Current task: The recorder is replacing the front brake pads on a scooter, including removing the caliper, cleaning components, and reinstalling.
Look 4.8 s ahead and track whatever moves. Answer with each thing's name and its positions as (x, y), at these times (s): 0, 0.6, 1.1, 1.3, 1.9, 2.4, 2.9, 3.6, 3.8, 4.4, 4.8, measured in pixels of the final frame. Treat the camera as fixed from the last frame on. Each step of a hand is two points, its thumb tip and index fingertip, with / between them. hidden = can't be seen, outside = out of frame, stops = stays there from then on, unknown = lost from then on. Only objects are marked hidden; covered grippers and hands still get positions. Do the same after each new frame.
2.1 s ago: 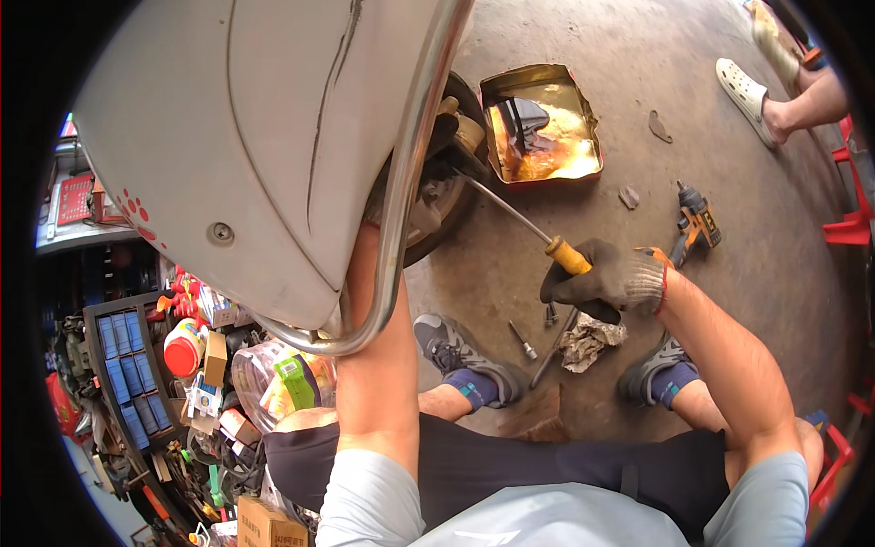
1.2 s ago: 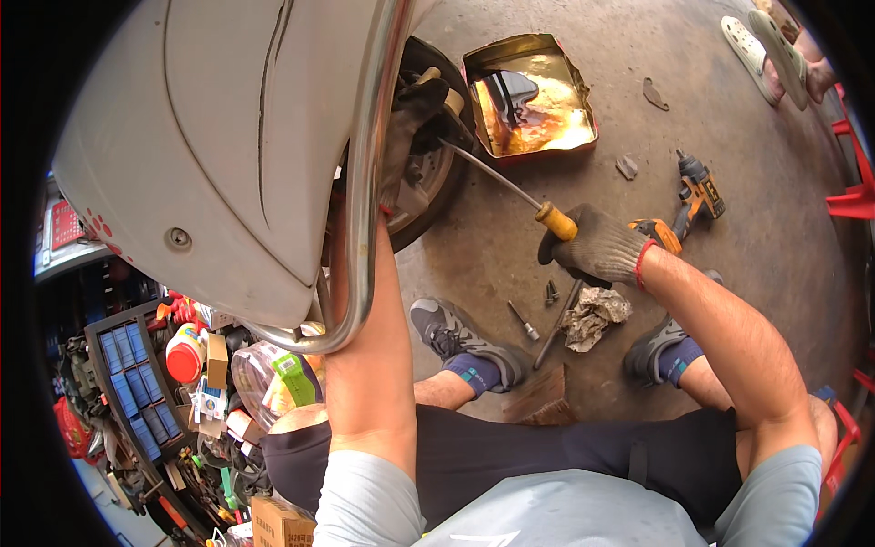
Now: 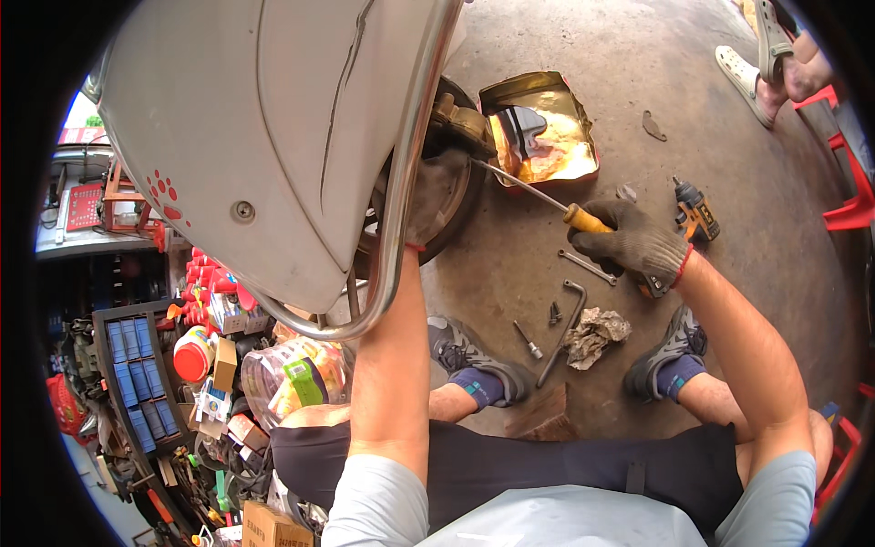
yellow-handled screwdriver: (559, 206) (563, 203) (568, 203) (567, 202) (562, 206) (568, 201) (575, 195) (580, 197) (566, 192) (554, 190) (553, 188)
left hand: (460, 148)/(444, 107) (453, 150)/(450, 122) (443, 146)/(436, 113) (444, 144)/(434, 115) (442, 142)/(432, 117) (450, 143)/(434, 119) (475, 153)/(451, 112) (493, 129)/(461, 105) (493, 127)/(464, 108) (487, 120)/(475, 120) (488, 130)/(462, 107)
right hand: (575, 245)/(578, 244) (579, 241)/(585, 235) (592, 237)/(590, 222) (595, 231)/(585, 225) (588, 238)/(580, 228) (594, 243)/(581, 212) (616, 236)/(602, 204) (631, 260)/(610, 191) (622, 249)/(593, 181) (607, 243)/(579, 182) (603, 241)/(580, 179)

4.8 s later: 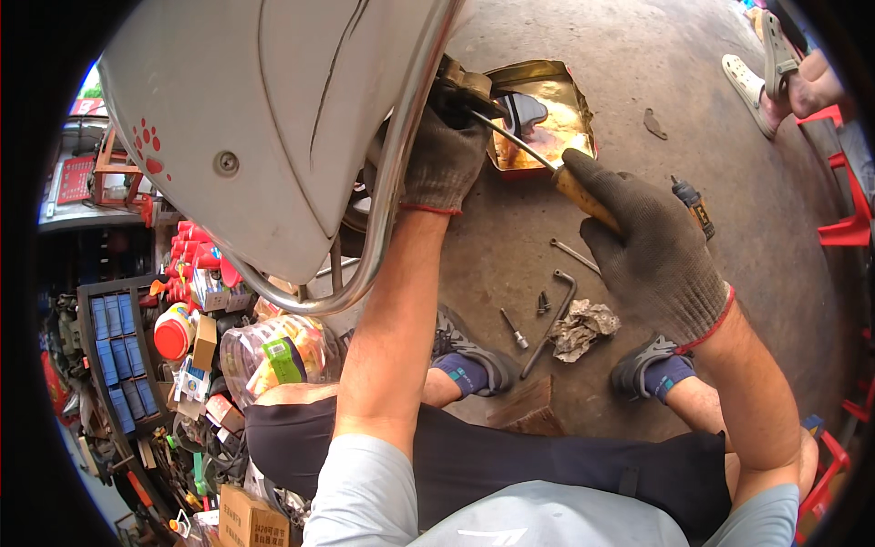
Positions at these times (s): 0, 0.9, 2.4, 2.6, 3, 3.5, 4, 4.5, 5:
yellow-handled screwdriver: (551, 167) (561, 13) (523, 39) outside (556, 16) (533, 44) (584, 97) (566, 153) (584, 169)
brass-colored brake caliper: (466, 89) (465, 99) (438, 115) (469, 103) (444, 111) (448, 110) (463, 91) (450, 79) (437, 74)
left hand: (484, 108)/(460, 83) (468, 124)/(442, 87) (470, 130)/(436, 79) (481, 126)/(442, 74) (480, 137)/(445, 88) (469, 134)/(433, 89) (471, 116)/(430, 71) (453, 107)/(440, 85) (421, 102)/(436, 87)
right hand: (600, 226)/(580, 160) (537, 19)/(535, 26) (509, 44)/(506, 42) outside (533, 27)/(531, 26) (520, 50)/(521, 39) (547, 117)/(553, 113) (535, 175)/(544, 170) (565, 205)/(568, 187)

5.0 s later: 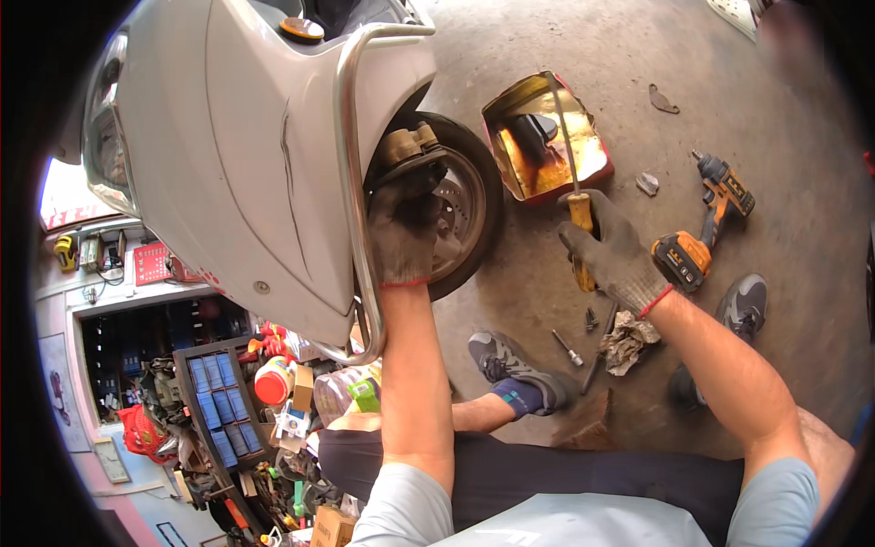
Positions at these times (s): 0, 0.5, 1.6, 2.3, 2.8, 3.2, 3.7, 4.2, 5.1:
yellow-handled screwdriver: (576, 186) (581, 163) (558, 202) (551, 205) (547, 203) (543, 204) (538, 210) (540, 204) (525, 206)
brass-colored brake caliper: (407, 150) (417, 150) (426, 150) (424, 156) (424, 159) (429, 162) (428, 165) (432, 157) (433, 160)
left hand: (400, 181)/(413, 160) (390, 178)/(397, 147) (384, 179)/(399, 144) (380, 184)/(396, 146) (441, 178)/(428, 143) (381, 184)/(404, 148) (379, 185)/(398, 150) (384, 161)/(418, 140) (388, 151)/(419, 141)
right hand: (563, 229)/(568, 207) (600, 217)/(599, 166) (639, 263)/(596, 190) (623, 262)/(583, 193) (617, 249)/(578, 185) (606, 245)/(576, 190) (601, 250)/(576, 200) (606, 244)/(576, 188) (587, 238)/(566, 199)

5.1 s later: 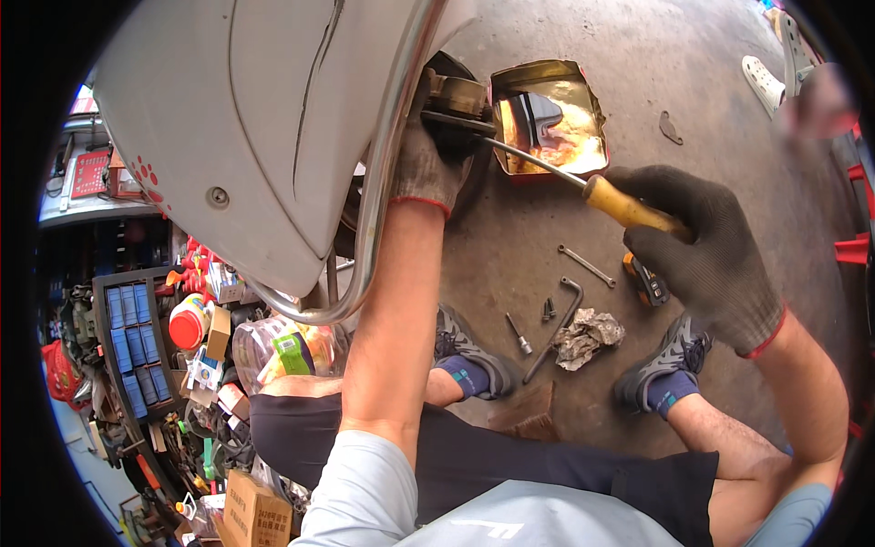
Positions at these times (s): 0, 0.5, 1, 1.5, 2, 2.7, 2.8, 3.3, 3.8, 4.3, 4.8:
yellow-handled screwdriver: (580, 183) (568, 195) (550, 219) (552, 215) (552, 214) (540, 217) (539, 216) (545, 215) (538, 223) (531, 217) (531, 212)
brass-colored brake caliper: (458, 103) (460, 106) (457, 117) (456, 120) (456, 120) (463, 121) (460, 121) (465, 118) (464, 120) (462, 126) (470, 120)
left hand: (414, 75)/(446, 78) (422, 80)/(449, 88) (424, 87)/(451, 87) (422, 86)/(450, 94) (425, 91)/(448, 96) (435, 88)/(448, 87) (431, 88)/(446, 84) (437, 88)/(451, 84) (437, 93)/(460, 92) (442, 97)/(428, 93) (458, 84)/(446, 85)
right hand: (639, 236)/(622, 191) (619, 247)/(603, 211) (583, 272)/(557, 261) (582, 273)/(566, 254) (587, 270)/(567, 259) (557, 281)/(547, 281) (557, 279)/(550, 279) (563, 273)/(562, 276) (548, 286)/(556, 290) (541, 278)/(551, 282) (550, 261)/(554, 271)

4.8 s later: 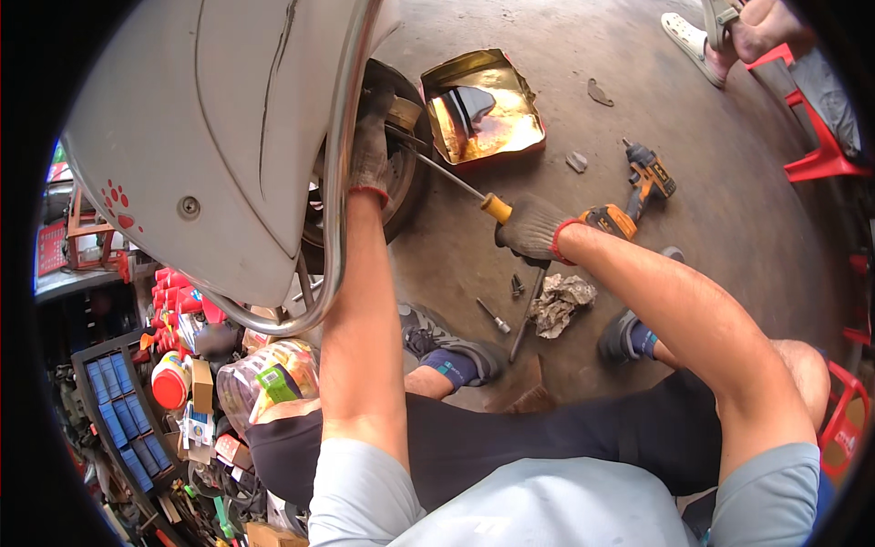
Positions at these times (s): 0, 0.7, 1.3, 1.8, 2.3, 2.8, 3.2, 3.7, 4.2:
yellow-handled screwdriver: (477, 194) (479, 194) (472, 197) (469, 201) (482, 193) (481, 193) (454, 214) (420, 263) (401, 274)
brass-colored brake caliper: (403, 119) (403, 121) (389, 123) (390, 132) (386, 125) (389, 118) (386, 128) (367, 148) (351, 147)
left hand: (388, 86)/(375, 91) (367, 85)/(358, 88) (353, 112)/(367, 104) (376, 133)/(376, 121) (337, 140)/(345, 131) (358, 128)/(358, 117) (402, 136)/(381, 126) (378, 170)/(364, 168) (374, 142)/(338, 148)
right hand: (505, 237)/(511, 246) (507, 236)/(514, 241) (490, 233)/(492, 231) (484, 235)/(487, 230) (492, 221)/(500, 232) (492, 222)/(497, 233) (462, 252)/(464, 250) (426, 298)/(424, 290) (412, 288)/(416, 291)

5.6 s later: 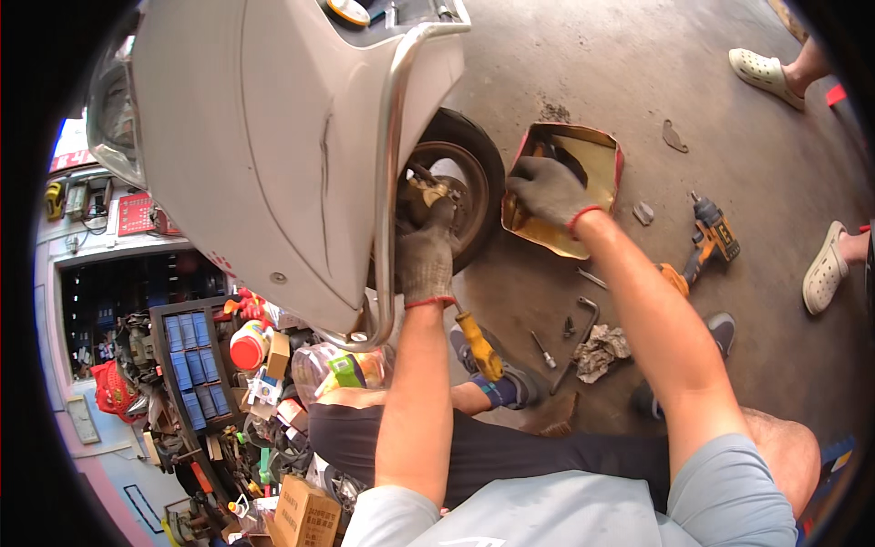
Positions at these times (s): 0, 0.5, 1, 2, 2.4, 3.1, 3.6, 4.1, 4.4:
yellow-handled screwdriver: (461, 313) (453, 318) (455, 316) (450, 316) (448, 316) (454, 316) (450, 317) (441, 323) (449, 318)
brass-colored brake caliper: (428, 198) (408, 209) (413, 204) (406, 209) (405, 209) (408, 211) (405, 209) (399, 214) (408, 211)
oily square gold metal tin: (563, 187) (565, 168) stops
left hand: (457, 202)/(426, 194) (433, 208)/(407, 197) (442, 204)/(403, 196) (434, 206)/(396, 197) (433, 206)/(401, 191) (434, 206)/(399, 200) (433, 211)/(390, 196) (428, 215)/(389, 195) (438, 211)/(405, 191)
right hand: (509, 181)/(512, 181) (412, 179)/(404, 175) (419, 174)/(412, 164) (418, 177)/(418, 167) (415, 174)/(415, 170) (420, 181)/(405, 171) (425, 182)/(407, 168) (417, 186)/(409, 174) (418, 183)/(409, 176)

